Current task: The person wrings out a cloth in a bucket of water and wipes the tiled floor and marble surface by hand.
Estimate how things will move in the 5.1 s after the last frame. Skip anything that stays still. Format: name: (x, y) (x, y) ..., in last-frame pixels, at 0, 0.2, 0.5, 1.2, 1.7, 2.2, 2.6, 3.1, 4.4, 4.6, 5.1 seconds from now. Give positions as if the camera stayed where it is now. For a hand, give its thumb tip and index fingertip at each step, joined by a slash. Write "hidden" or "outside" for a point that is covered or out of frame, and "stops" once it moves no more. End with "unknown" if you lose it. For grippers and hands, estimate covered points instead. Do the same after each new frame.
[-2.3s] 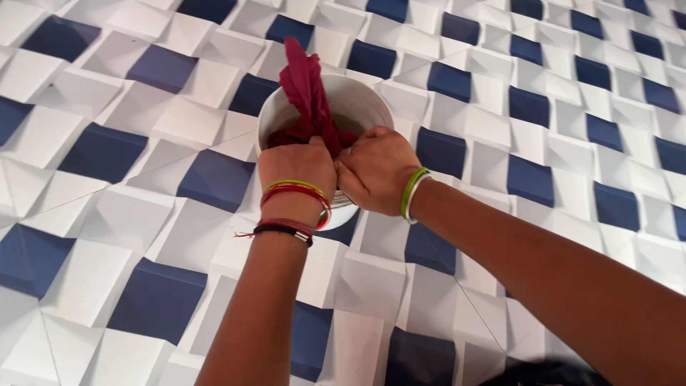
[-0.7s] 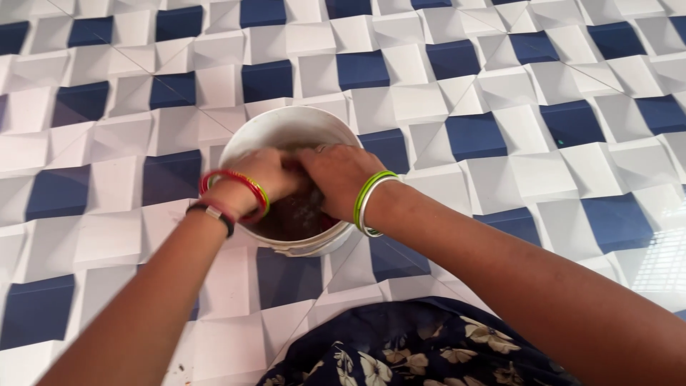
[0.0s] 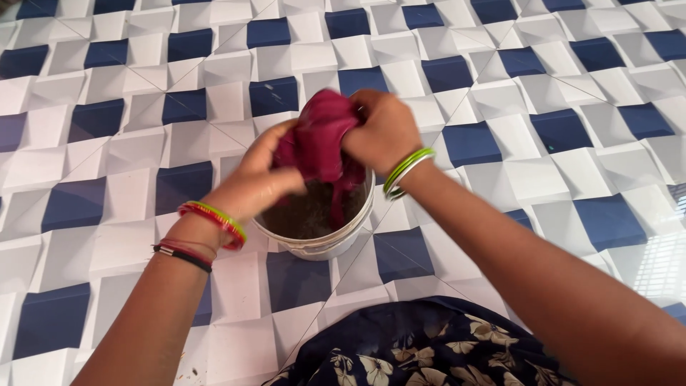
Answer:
maroon cloth: (322, 139) (308, 135) (285, 148) (305, 167) (305, 103) (318, 185) (313, 186) (353, 151) (283, 213) (412, 154) outside
left hand: (303, 181)/(300, 124) (339, 179)/(291, 113) (312, 170)/(302, 130) (302, 185)/(300, 180) (295, 140)/(288, 138) (340, 199)/(344, 174) (327, 203)/(311, 187) (356, 184)/(337, 127) (267, 177)/(255, 175) (385, 172)/(387, 128) outside
right hand: (343, 128)/(346, 112) (318, 147)/(320, 124) (312, 141)/(269, 118) (321, 183)/(318, 168) (321, 143)/(347, 109) (316, 145)/(260, 139) (317, 180)/(306, 160) (366, 160)/(360, 108) (293, 199)/(308, 190) (414, 127)/(414, 138) outside

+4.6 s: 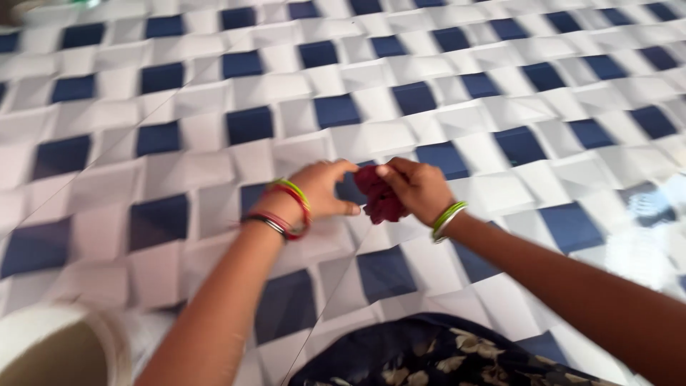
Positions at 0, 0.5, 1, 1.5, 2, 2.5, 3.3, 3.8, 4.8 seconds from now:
maroon cloth: (381, 194) (665, 146) outside (685, 203) (604, 178) (497, 158) outside outside outside
left hand: (356, 211)/(356, 170) (661, 157)/(634, 120) outside (629, 212)/(624, 208) (561, 184)/(553, 170) (440, 204)/(434, 191) (681, 197)/(678, 183) (668, 202)/(667, 189) (661, 171)/(649, 156)
right hand: (380, 170)/(382, 179) outside outside outside (607, 192)/(603, 175) (468, 179)/(471, 150) outside outside outside

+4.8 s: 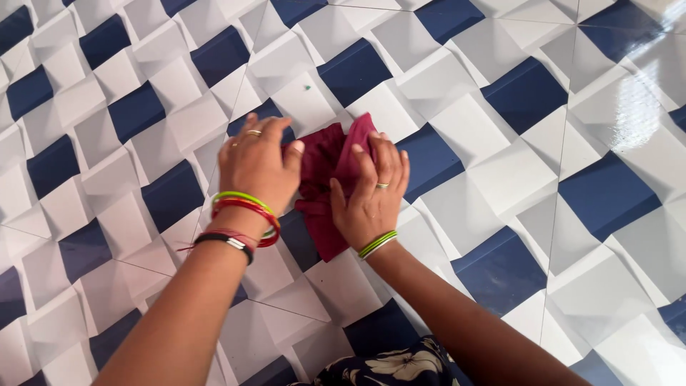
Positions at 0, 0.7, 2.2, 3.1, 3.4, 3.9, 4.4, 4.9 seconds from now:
maroon cloth: (334, 182) (514, 75) (340, 212) outside outside (121, 359) (459, 206) (413, 189)
left hand: (296, 143)/(285, 120) (329, 137)/(322, 117) outside outside outside/(57, 385) (125, 266)/(122, 234) (282, 171)/(289, 139) (302, 152)/(312, 120)
right hand: (340, 183)/(356, 156) (491, 104)/(505, 82) (344, 250)/(351, 208) outside outside (162, 384)/(141, 366) (449, 275)/(459, 233) (353, 219)/(392, 177)

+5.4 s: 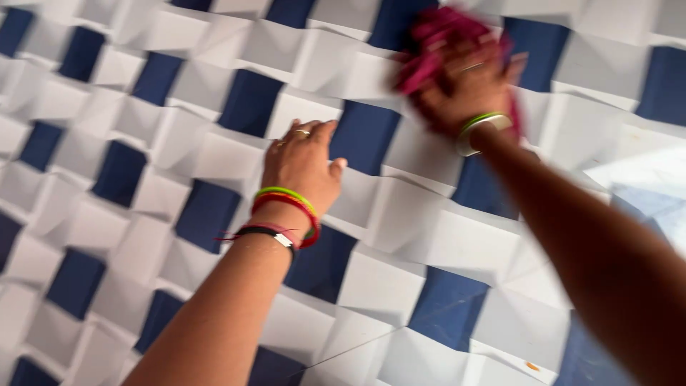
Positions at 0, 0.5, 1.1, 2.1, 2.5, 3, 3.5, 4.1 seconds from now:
maroon cloth: (456, 64) outside (369, 288) (452, 180) (358, 242) (410, 228) (391, 233) (391, 233)
left hand: (339, 163)/(330, 124) (375, 181)/(369, 145) (372, 191)/(363, 151) (412, 173)/(407, 135) (363, 169)/(353, 128) (357, 177)/(341, 142) (308, 194)/(309, 126) (330, 183)/(331, 120)
right hand: (420, 84)/(449, 44) outside (333, 334)/(321, 275) (423, 238)/(425, 191) (348, 244)/(330, 224) (362, 211)/(360, 193) (376, 176)/(364, 147) (427, 212)/(398, 173)

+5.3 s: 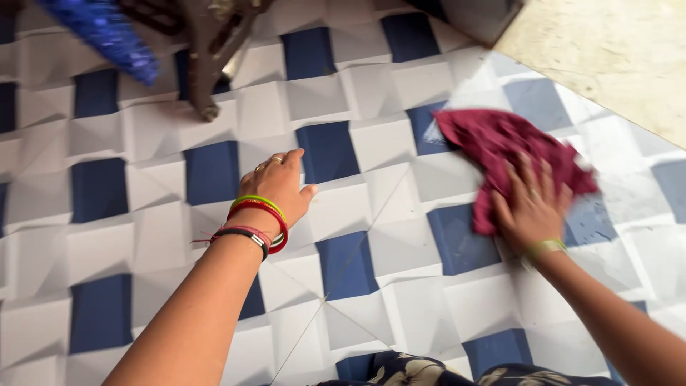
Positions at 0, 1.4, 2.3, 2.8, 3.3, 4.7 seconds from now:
maroon cloth: (509, 159) (562, 158) (357, 22) (304, 66) (324, 83) (409, 137)
left hand: (311, 189)/(297, 156) (316, 153)/(303, 119) (292, 144)/(276, 68) (267, 129)/(273, 64) (278, 120)/(291, 86) (375, 134)/(381, 95)
right hand: (496, 198)/(511, 164) (534, 164)/(560, 140) (317, 21)/outside (268, 110)/(257, 68) (300, 104)/(301, 68) (373, 171)/(375, 136)

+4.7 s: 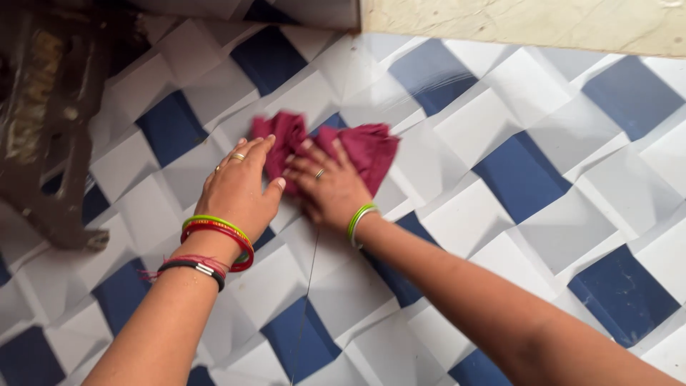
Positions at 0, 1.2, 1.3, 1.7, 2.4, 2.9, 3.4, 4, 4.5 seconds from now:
maroon cloth: (327, 155) (455, 124) (475, 154) outside (236, 362) outside outside outside (606, 187)
left hand: (278, 183)/(267, 138) (232, 256)/(217, 235) (227, 271)/(212, 248) outside outside outside outside outside outside/(296, 365)
right hand: (305, 206)/(291, 172) (427, 135)/(426, 106) (438, 168)/(442, 137) outside outside/(225, 349) outside outside outside (558, 193)/(576, 156)

